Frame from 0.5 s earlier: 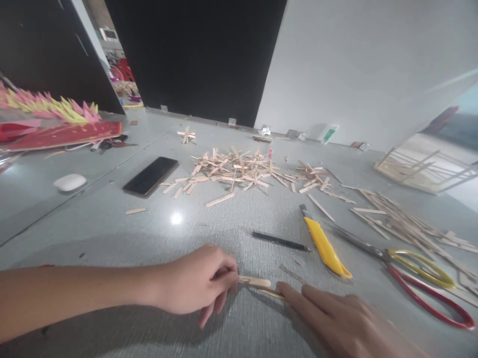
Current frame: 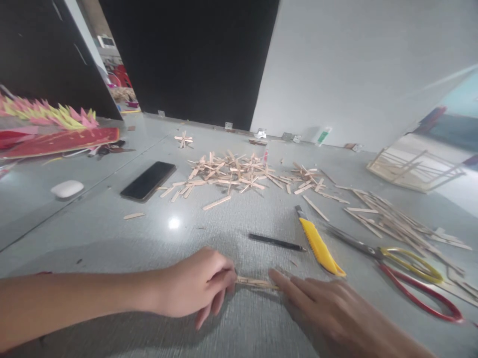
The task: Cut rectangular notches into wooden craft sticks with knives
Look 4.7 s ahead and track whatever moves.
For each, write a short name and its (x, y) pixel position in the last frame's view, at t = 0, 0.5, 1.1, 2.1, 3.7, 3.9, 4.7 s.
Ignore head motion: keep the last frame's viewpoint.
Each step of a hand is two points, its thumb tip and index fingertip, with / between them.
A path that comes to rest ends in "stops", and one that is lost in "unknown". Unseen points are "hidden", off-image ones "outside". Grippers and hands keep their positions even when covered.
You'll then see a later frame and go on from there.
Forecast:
notched wooden craft stick: (243, 280) (239, 278) (239, 274) (238, 270) (233, 246) stops
slim gold and black craft knife: (275, 289) (266, 301) (267, 283) (252, 285) hidden (242, 267) (243, 265)
left hand: (233, 280)/(221, 303) (230, 284)/(221, 297) (236, 282)/(221, 297) (236, 275)/(223, 291) (239, 258)/(224, 283) (240, 260)/(223, 283) (239, 263)/(221, 286)
right hand: (316, 299)/(274, 279) (305, 311)/(291, 320) (298, 288)/(285, 298) (280, 299)/(274, 311) unknown

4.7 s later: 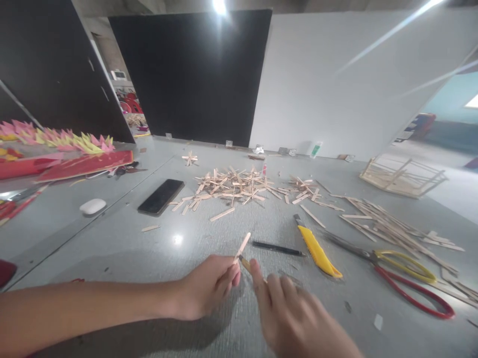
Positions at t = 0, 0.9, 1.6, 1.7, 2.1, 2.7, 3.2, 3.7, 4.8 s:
slim gold and black craft knife: (249, 267) (246, 268) (271, 280) (268, 283) (264, 255) (275, 274) (279, 276) (256, 296) (267, 289)
left hand: (245, 264)/(230, 288) (245, 269)/(231, 289) (249, 264)/(230, 290) (247, 262)/(230, 288) (238, 251)/(240, 279) (249, 256)/(244, 278) (250, 259)/(243, 283) (248, 259)/(235, 286) (249, 263)/(237, 285)
right hand: (275, 287)/(256, 263) (270, 295)/(252, 269) (285, 288)/(257, 259) (280, 291)/(253, 261) (292, 266)/(264, 239) (279, 284)/(262, 263) (283, 278)/(270, 263) (264, 316)/(250, 267) (273, 302)/(254, 261)

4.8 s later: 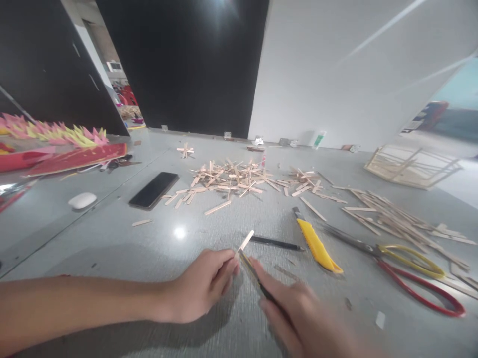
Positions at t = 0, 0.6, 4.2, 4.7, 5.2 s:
notched wooden craft stick: (240, 251) (238, 248) (254, 278) (252, 279) (238, 266)
left hand: (242, 259)/(229, 281) (247, 259)/(237, 276) (238, 272)/(233, 307) (235, 277)/(227, 309) (230, 263)/(213, 281)

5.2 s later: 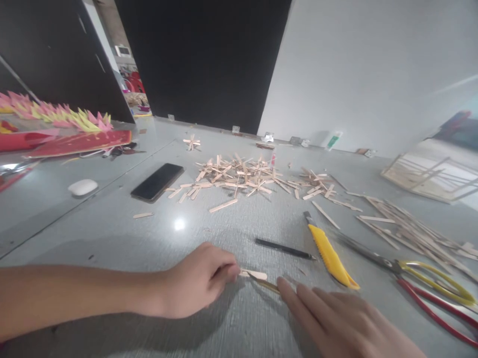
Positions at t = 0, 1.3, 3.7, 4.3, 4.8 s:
notched wooden craft stick: (245, 272) (251, 277) (230, 282) (232, 276) (246, 283)
slim gold and black craft knife: (275, 288) (268, 290) (285, 256) stops
large yellow utility knife: (329, 254) (329, 254) hidden (360, 242) (340, 310)
left hand: (237, 268)/(218, 287) (246, 269)/(220, 289) (220, 275)/(238, 284) (226, 263)/(227, 276) (230, 297)/(242, 301)
right hand: (315, 308)/(283, 287) (301, 317)/(275, 286) unknown

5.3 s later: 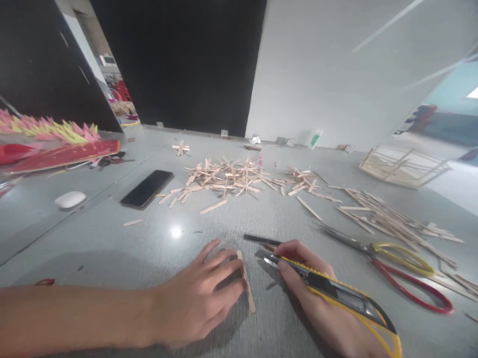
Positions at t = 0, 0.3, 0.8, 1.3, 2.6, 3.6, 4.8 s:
large yellow utility knife: (336, 293) (331, 295) (328, 295) (326, 294) (326, 294) (342, 306) (326, 304)
left hand: (230, 297)/(250, 286) (226, 298)/(249, 297) (220, 311)/(235, 268) (214, 262)/(244, 248) (219, 257)/(229, 262) (230, 293)/(251, 278) (237, 324)/(258, 303)
right hand: (281, 257)/(279, 264) (277, 257)/(276, 262) (275, 261)/(273, 264) (275, 263)/(273, 266) (273, 263)/(272, 266) (273, 266)/(279, 279) (271, 275)/(269, 281)

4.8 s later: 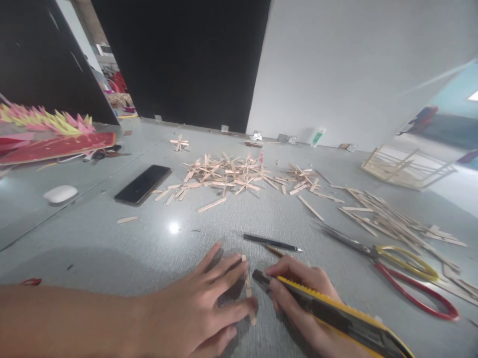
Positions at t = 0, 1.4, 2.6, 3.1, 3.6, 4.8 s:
notched wooden craft stick: (249, 288) (248, 294) (249, 283) (245, 289) (247, 302) (247, 302)
large yellow utility knife: (332, 314) (344, 318) (347, 275) hidden hidden (337, 317)
left hand: (235, 329)/(257, 307) (234, 305)/(241, 306) (246, 315)/(268, 274) (247, 327)/(264, 275) (253, 344)/(271, 278) (253, 344)/(275, 287)
right hand: (272, 279)/(269, 284) (271, 284)/(273, 293) (278, 257)/(289, 286) unknown

